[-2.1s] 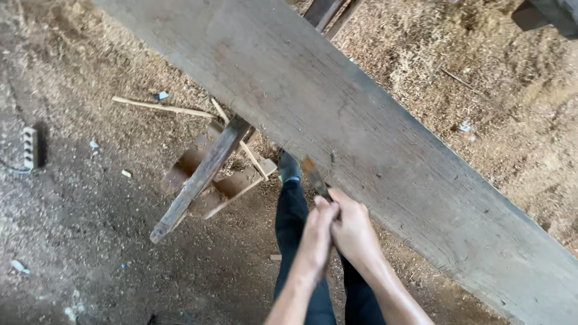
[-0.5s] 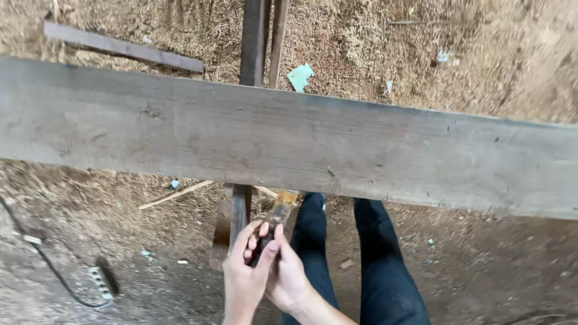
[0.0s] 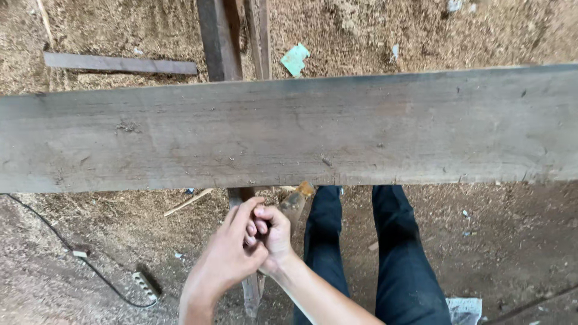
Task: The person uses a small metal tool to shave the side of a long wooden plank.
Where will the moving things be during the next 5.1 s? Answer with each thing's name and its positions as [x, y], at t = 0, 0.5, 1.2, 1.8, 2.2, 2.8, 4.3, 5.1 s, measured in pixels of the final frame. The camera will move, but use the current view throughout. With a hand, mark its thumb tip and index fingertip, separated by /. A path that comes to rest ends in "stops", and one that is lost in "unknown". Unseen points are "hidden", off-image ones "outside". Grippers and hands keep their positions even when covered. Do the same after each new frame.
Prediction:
small rusty metal scraper blade with dark handle: [287, 209] [300, 198] [303, 200] [298, 200] [314, 199] [348, 225] [466, 186] [494, 192]
left hand: [259, 246]/[259, 194] [268, 236]/[269, 189] [275, 237]/[274, 193] [264, 234]/[269, 186] [282, 233]/[288, 186] [337, 273]/[334, 219] [465, 219]/[442, 202] [513, 181]/[527, 176]
right hand: [262, 207]/[267, 228] [272, 198]/[278, 222] [274, 203]/[280, 223] [271, 197]/[274, 218] [286, 197]/[287, 218] [329, 234]/[327, 242] [451, 198]/[428, 202] [491, 198]/[467, 204]

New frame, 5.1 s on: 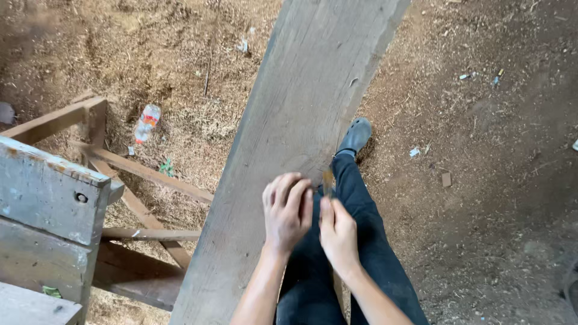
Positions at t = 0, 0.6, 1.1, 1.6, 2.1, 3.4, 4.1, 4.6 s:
small rusty metal scraper blade with dark handle: [328, 193] [327, 192] [336, 175] [333, 172] [334, 170] [339, 154] [333, 172] [342, 182]
left hand: [308, 199]/[306, 190] [307, 184]/[312, 169] [308, 179]/[309, 165] [308, 182]/[308, 168] [305, 180]/[307, 168] [323, 147]/[327, 129] [320, 139]/[326, 125] [315, 139]/[323, 126]
right hand: [326, 205]/[321, 223] [329, 191]/[323, 210] [330, 178]/[326, 193] [329, 182]/[329, 201] [333, 179]/[329, 198] [337, 167]/[339, 187] [335, 181]/[332, 202] [348, 188]/[345, 210]

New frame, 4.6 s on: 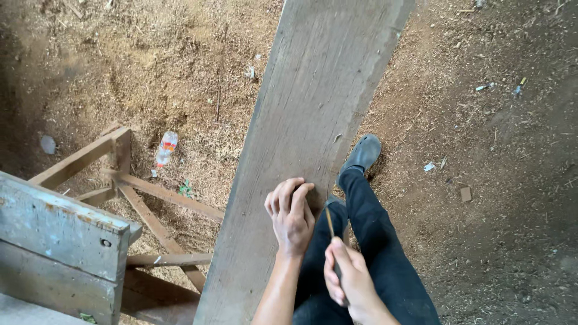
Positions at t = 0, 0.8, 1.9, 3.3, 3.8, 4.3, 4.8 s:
small rusty metal scraper blade with dark handle: [332, 234] [347, 178] [384, 90] [384, 106] [385, 99] [382, 95] [397, 61]
left hand: [303, 197]/[310, 187] [309, 192]/[312, 184] [351, 122]/[350, 105] [367, 84]/[374, 65] stops
right hand: [338, 241]/[335, 263] [344, 179]/[342, 196] [382, 112]/[371, 138] [383, 105]/[383, 134] [383, 112]/[383, 140] [386, 98]/[377, 126] [391, 82]/[383, 108]

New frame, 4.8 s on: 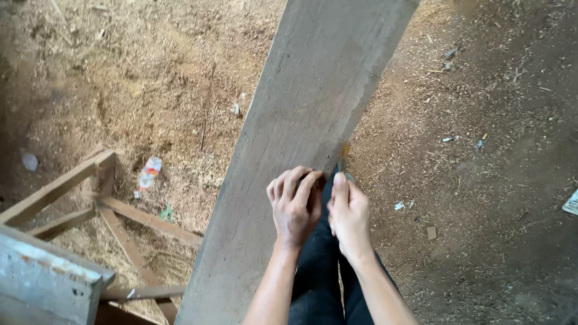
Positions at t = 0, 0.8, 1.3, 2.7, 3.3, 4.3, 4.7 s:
small rusty metal scraper blade with dark handle: [342, 167] [337, 189] [332, 186] [377, 91] [381, 80] [393, 64] outside
left hand: [316, 185]/[317, 174] [320, 184]/[321, 171] [313, 182]/[314, 170] [342, 131]/[341, 115] [353, 105]/[352, 80] [376, 81]/[369, 61] [382, 50]/[384, 25]
right hand: [336, 185]/[328, 206] [337, 189]/[333, 211] [337, 195]/[329, 217] [375, 115]/[365, 145] [384, 88]/[377, 119] [397, 76]/[392, 105] [420, 11]/[402, 47]

